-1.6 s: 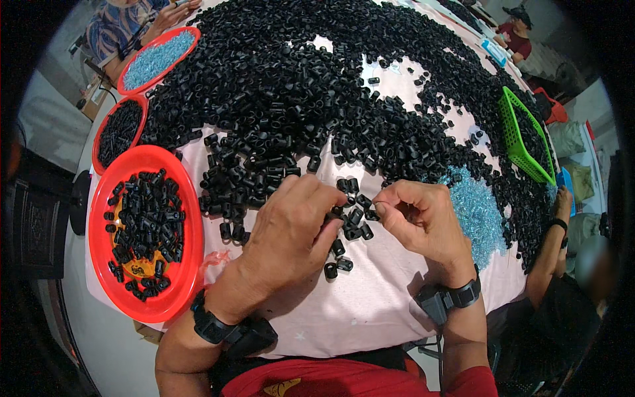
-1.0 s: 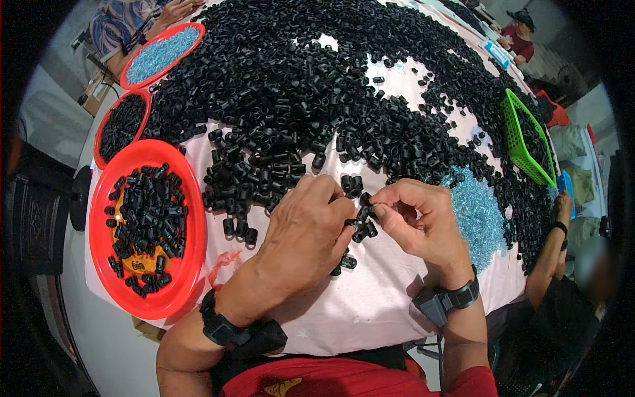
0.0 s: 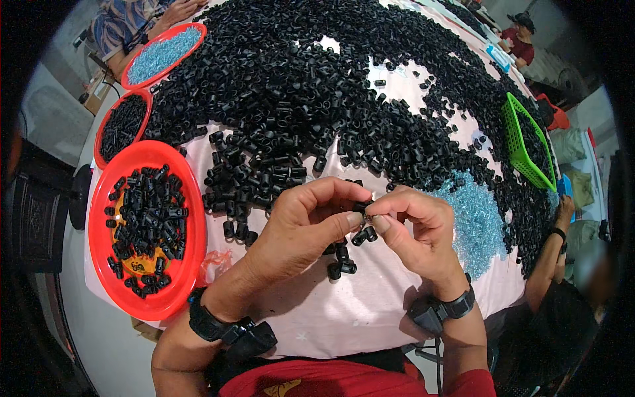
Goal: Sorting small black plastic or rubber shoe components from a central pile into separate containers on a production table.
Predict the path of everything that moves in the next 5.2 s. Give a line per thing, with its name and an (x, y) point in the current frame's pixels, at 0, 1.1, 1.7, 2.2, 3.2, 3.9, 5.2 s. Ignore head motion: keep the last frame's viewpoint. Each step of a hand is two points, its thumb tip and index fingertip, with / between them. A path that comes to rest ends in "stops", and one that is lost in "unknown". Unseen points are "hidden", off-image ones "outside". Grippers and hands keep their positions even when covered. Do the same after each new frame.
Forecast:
small black plastic cap: (359, 207) (354, 198) (362, 212) (363, 218) (334, 199) (332, 196) (328, 162)
left hand: (361, 213)/(368, 191) (349, 192)/(355, 185) (359, 224)/(362, 205) (358, 226)/(365, 210) (333, 208)/(342, 194) (331, 205)/(335, 189) (322, 170)/(332, 160)
right hand: (375, 219)/(369, 213) (385, 211)/(381, 204) (387, 213)/(383, 203) (385, 218)/(375, 202) (414, 387)/(405, 372) (389, 330)/(361, 345) (370, 215)/(361, 205)

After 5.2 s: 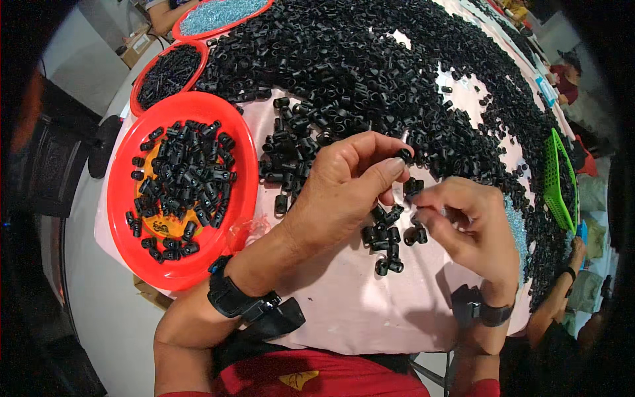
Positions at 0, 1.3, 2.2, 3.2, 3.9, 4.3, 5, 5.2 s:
small black plastic cap: (405, 156) (455, 136) (422, 189) (431, 213) (430, 213) (428, 213) (424, 219) (423, 209)
left hand: (399, 162)/(407, 154) (461, 147)/(456, 137) (420, 197)/(427, 186) (424, 219)/(426, 207) (421, 219)/(424, 210) (417, 217)/(420, 211) (416, 221)/(417, 217) (419, 215)/(417, 209)
right hand: (429, 218)/(424, 206) (447, 195)/(456, 190) (433, 199)/(437, 185) (438, 216)/(437, 191) (438, 215)/(438, 199) (435, 216)/(436, 202) (427, 226)/(427, 214) (428, 219)/(429, 202)

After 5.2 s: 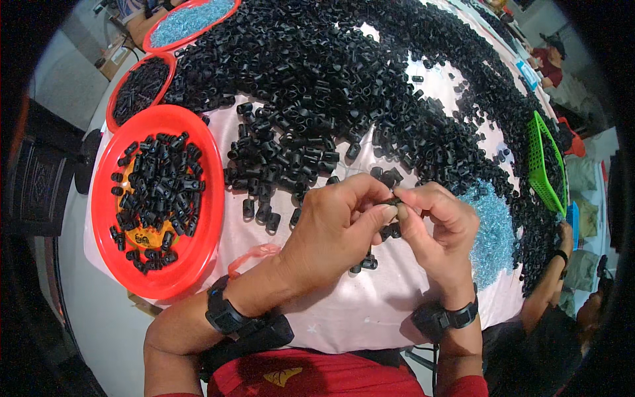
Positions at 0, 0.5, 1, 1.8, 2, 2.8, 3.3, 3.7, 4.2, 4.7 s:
small black plastic cap: (393, 202) (397, 207) (404, 211) (402, 208) (402, 208) (403, 210) (402, 206) (403, 208) (408, 212) (382, 260)
left hand: (388, 209)/(387, 202) (394, 203)/(396, 202) (394, 202)/(402, 206) (393, 203)/(405, 220) (397, 207)/(412, 221) (393, 202)/(400, 208) (395, 206)/(401, 217) (388, 191)/(402, 208) (396, 196)/(407, 207) (259, 171)/(266, 162)
right hand: (398, 212)/(398, 195) (385, 225)/(391, 188) (383, 224)/(389, 184) (383, 224)/(392, 182) (387, 224)/(394, 183) (383, 221)/(395, 187) (381, 221)/(398, 179) (387, 218)/(398, 187) (393, 221)/(406, 190) (372, 277)/(373, 251)

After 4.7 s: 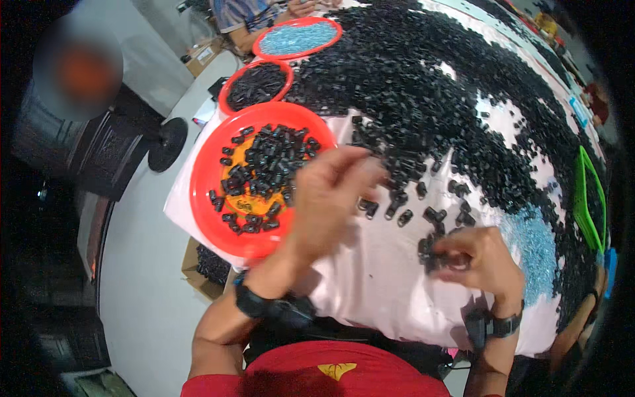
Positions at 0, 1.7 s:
left hand: (373, 163)/(374, 160) (438, 207)/(447, 196)
right hand: (436, 274)/(440, 252) (481, 223)/(482, 218)

